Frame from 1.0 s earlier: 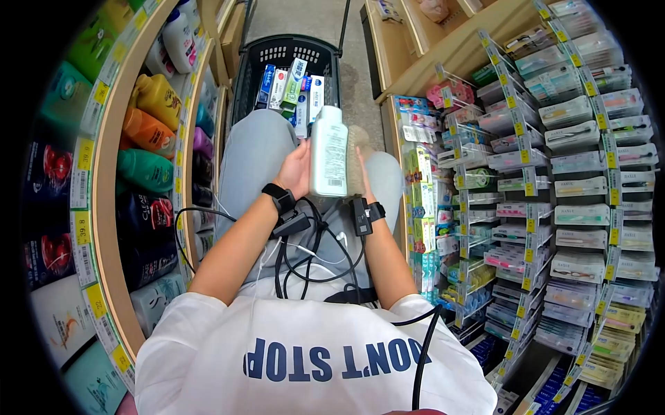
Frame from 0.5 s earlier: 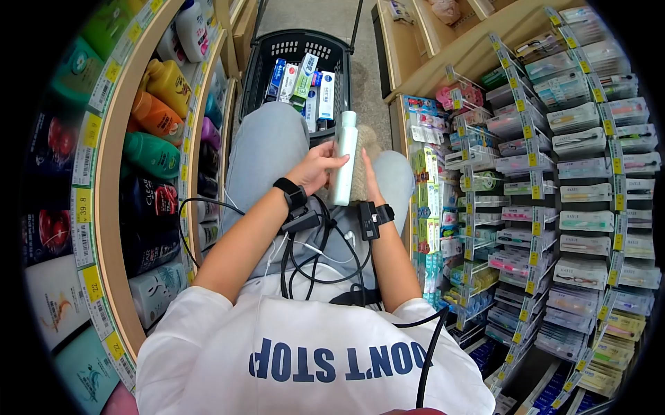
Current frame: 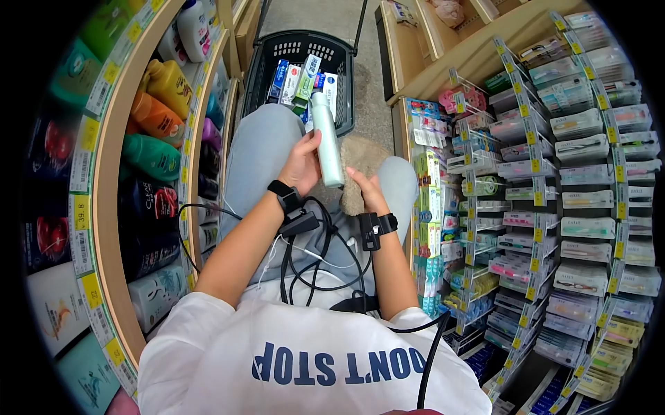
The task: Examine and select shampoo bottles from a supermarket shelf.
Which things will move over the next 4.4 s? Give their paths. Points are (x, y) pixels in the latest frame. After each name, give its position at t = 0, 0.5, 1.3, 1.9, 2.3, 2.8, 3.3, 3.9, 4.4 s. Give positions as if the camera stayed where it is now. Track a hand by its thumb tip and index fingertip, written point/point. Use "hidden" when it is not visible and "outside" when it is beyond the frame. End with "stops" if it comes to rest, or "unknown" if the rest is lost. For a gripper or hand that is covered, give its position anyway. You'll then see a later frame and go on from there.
pale green shampoo bottle: (327, 141) (348, 164) (344, 160) (330, 141) (329, 142) (337, 149) (342, 151) (341, 128) (338, 135)
beige cloth: (359, 168) (381, 165) (366, 163) (359, 163) (366, 163) (371, 166) (375, 164) (372, 159) (370, 156)
left hand: (321, 131)/(331, 128) (333, 143)/(351, 151) (357, 158)/(348, 149) (317, 133)/(339, 134) (313, 126)/(336, 129) (328, 133)/(341, 135) (342, 143)/(343, 135) (334, 117)/(345, 118) (343, 127)/(344, 125)
right hand: (350, 168)/(349, 158) (382, 153)/(353, 148) (366, 153)/(340, 158) (350, 161)/(347, 154) (358, 158)/(353, 154) (362, 159)/(353, 159) (369, 155)/(353, 153) (372, 153)/(355, 150) (369, 151)/(360, 142)

